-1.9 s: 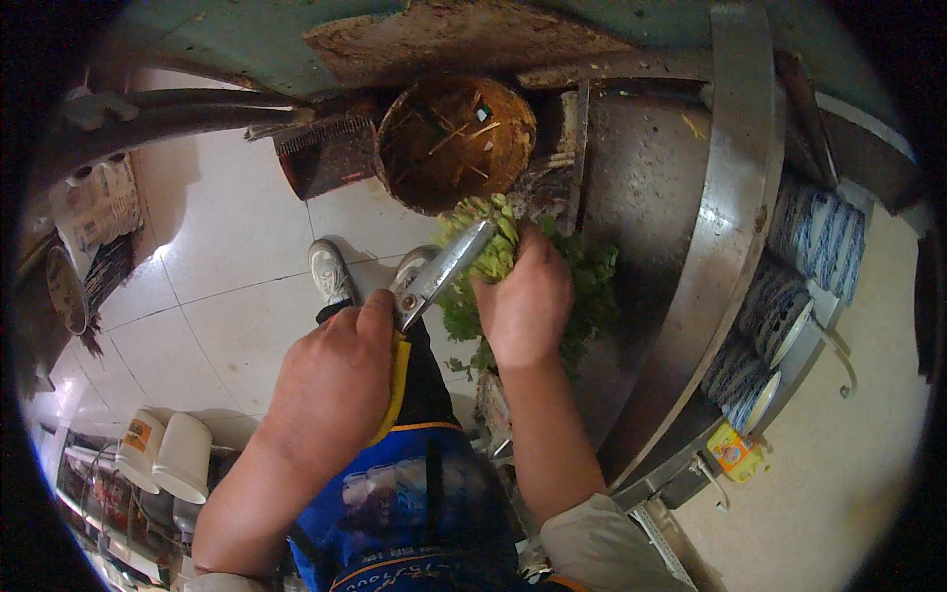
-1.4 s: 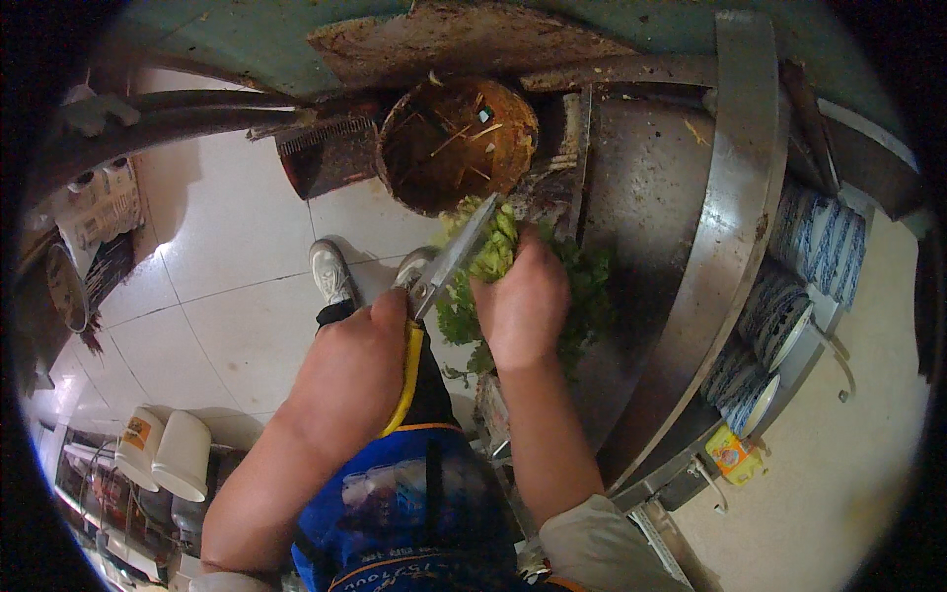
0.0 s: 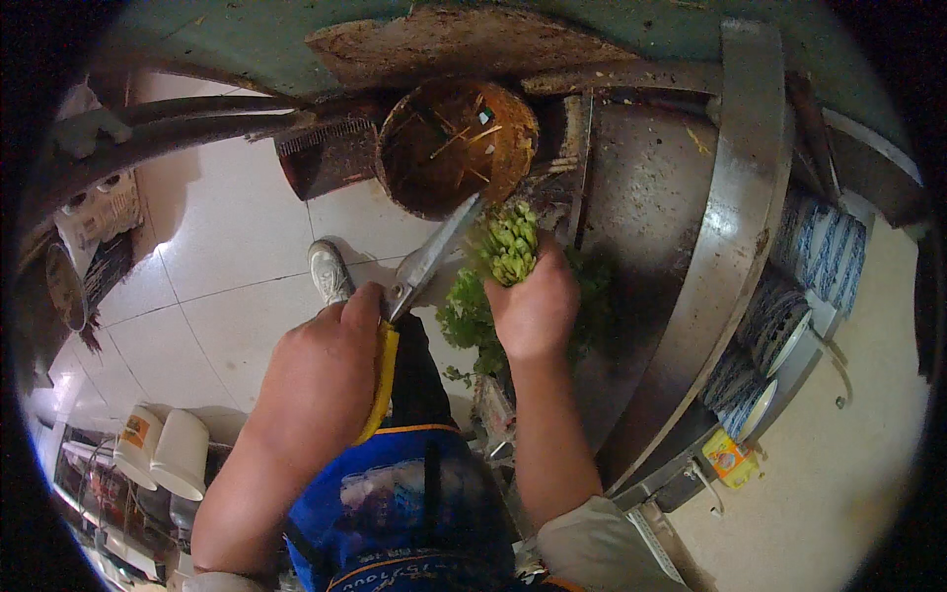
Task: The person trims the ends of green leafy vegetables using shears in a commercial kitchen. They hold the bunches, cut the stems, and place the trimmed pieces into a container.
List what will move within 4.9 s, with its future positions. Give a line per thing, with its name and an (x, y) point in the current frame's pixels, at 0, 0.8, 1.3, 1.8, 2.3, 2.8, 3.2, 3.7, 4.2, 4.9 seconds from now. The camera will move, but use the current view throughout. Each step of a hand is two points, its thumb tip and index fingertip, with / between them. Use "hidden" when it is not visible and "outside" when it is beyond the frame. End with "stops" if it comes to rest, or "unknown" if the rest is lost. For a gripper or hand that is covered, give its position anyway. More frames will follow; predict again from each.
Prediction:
shears with yellow and red handles: (395, 303) (404, 314) (415, 320) (421, 314) (426, 312) (398, 327) (416, 332) (419, 321) (418, 310) (386, 312)
left hand: (366, 336)/(370, 300) (386, 369)/(390, 315) (398, 372)/(401, 318) (401, 367)/(398, 325) (404, 353)/(402, 324) (375, 377)/(377, 320) (399, 386)/(396, 336) (398, 380)/(394, 330) (393, 368)/(388, 326) (371, 370)/(366, 315)
right hand: (481, 275)/(520, 240) (482, 278)/(515, 240) (480, 279)/(514, 246) (483, 276)/(510, 249) (483, 278)/(516, 246) (492, 272)/(522, 245) (485, 269)/(515, 251) (482, 279)/(511, 262) (479, 288)/(510, 256) (485, 286)/(520, 255)

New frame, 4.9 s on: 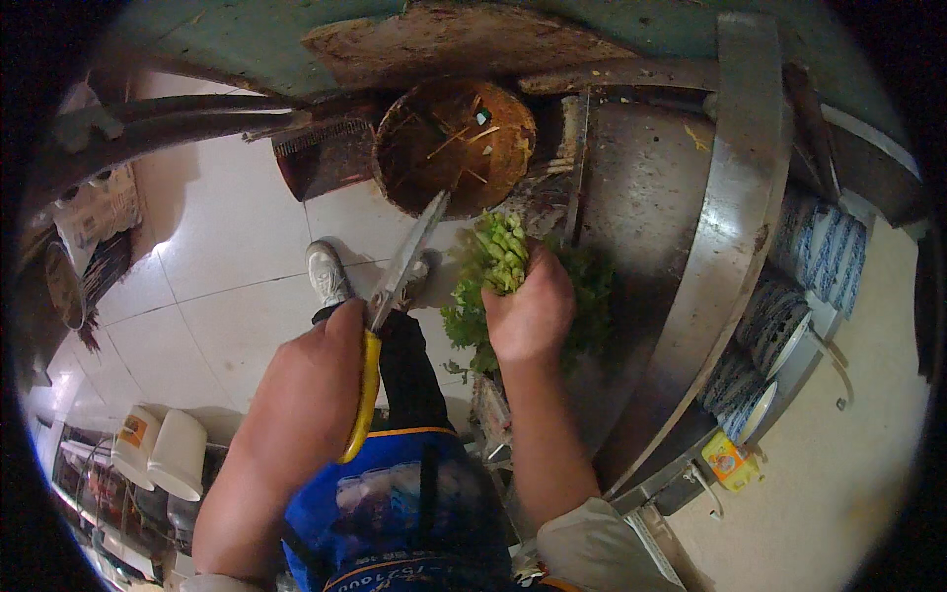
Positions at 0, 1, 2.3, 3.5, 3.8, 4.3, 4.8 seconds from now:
shears with yellow and red handles: (379, 311) (398, 347) (406, 339) (405, 307) (405, 324) (377, 310) (376, 234)
bunch of leafy green vegetables: (512, 281) (513, 282) (504, 283) (511, 278) (511, 279) (503, 280) (491, 291)
left hand: (363, 369)/(359, 314) (384, 400)/(375, 358) (390, 396)/(387, 355) (390, 353)/(389, 318) (378, 377)/(379, 323) (352, 359)/(361, 313) (402, 298)/(398, 223)
right hand: (481, 287)/(516, 255) (488, 265)/(515, 249) (480, 277)/(504, 251) (482, 277)/(519, 248) (484, 265)/(510, 246) (496, 274)/(507, 253) (515, 275)/(496, 252)

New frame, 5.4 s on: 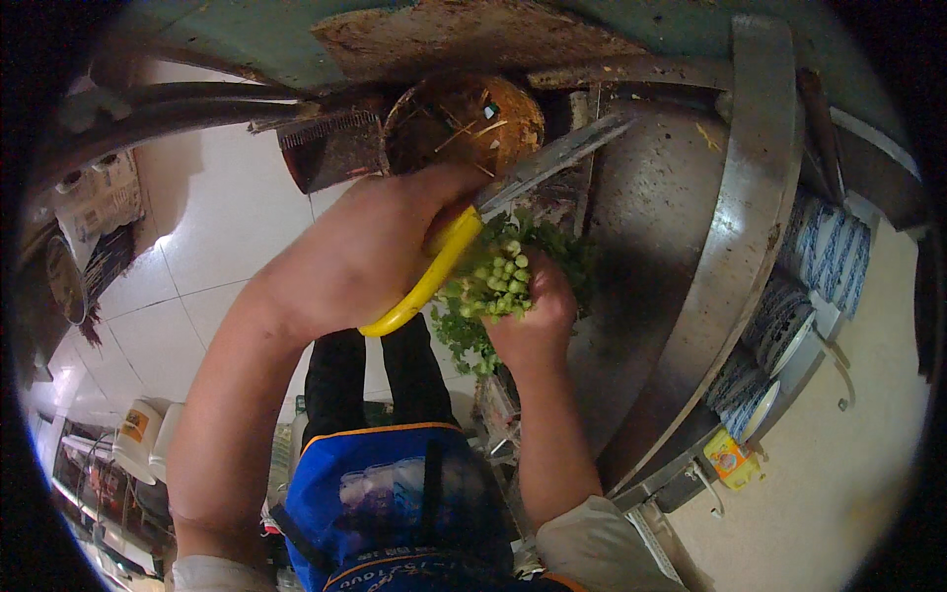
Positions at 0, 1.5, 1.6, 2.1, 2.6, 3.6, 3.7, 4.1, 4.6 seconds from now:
shears with yellow and red handles: (491, 200) (390, 320) (390, 318) (389, 309) (406, 305) (389, 195) (401, 195) (384, 293) (388, 294)
bunch of leafy green vegetables: (503, 290) (522, 272) (520, 274) (519, 276) (520, 275) (504, 277) (501, 281) (520, 276) (518, 274)
left hand: (458, 236)/(469, 186) (370, 366)/(373, 320) (369, 364)/(372, 317) (357, 345)/(359, 317) (371, 338)/(366, 318) (406, 263)/(408, 210) (414, 264)/(417, 210) (349, 322)/(359, 273) (343, 331)/(358, 284)
right hand: (478, 282)/(503, 254) (494, 256)/(528, 243) (491, 257)/(526, 244) (492, 261)/(525, 248) (490, 260)/(526, 242) (482, 275)/(514, 242) (477, 284)/(510, 248) (486, 269)/(521, 238) (483, 266)/(513, 236)

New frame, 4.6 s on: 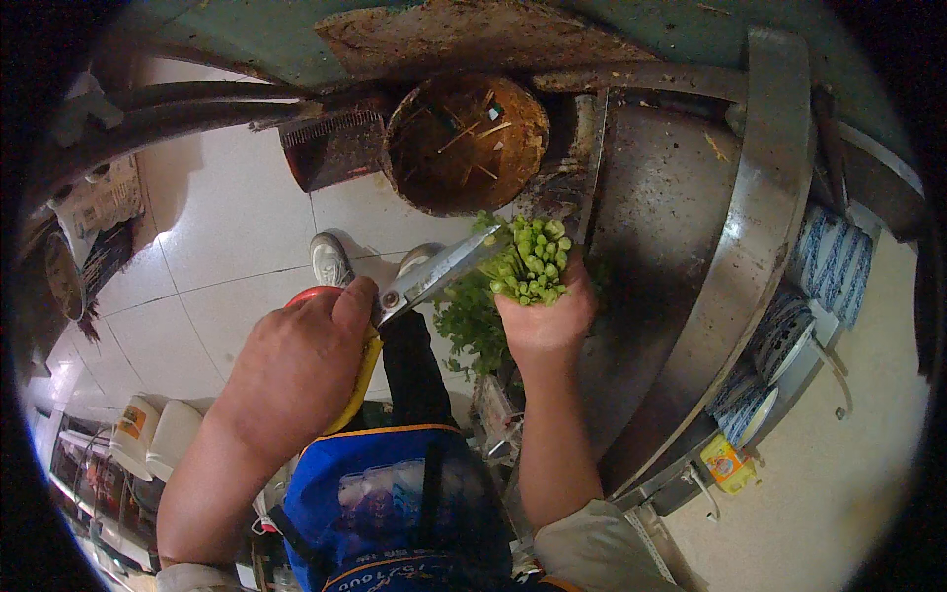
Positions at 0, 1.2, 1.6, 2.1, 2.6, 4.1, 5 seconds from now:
shears with yellow and red handles: (391, 300) (396, 181) (455, 214) (442, 181) (440, 180) (382, 357) (377, 344)
bunch of leafy green vegetables: (521, 281) (499, 298) (478, 319) (474, 327) (481, 331) (505, 342) (495, 332)
left hand: (344, 338)/(360, 290) (422, 265)/(425, 182) (454, 297)/(473, 225) (451, 272)/(460, 217) (451, 268)/(452, 236) (342, 404)/(353, 353) (341, 388)/(336, 363)
right hand: (486, 272)/(517, 242) (479, 305)/(502, 270) (453, 325)/(473, 285) (444, 342)/(468, 282) (456, 346)/(483, 279) (479, 350)/(490, 293) (477, 353)/(488, 281)

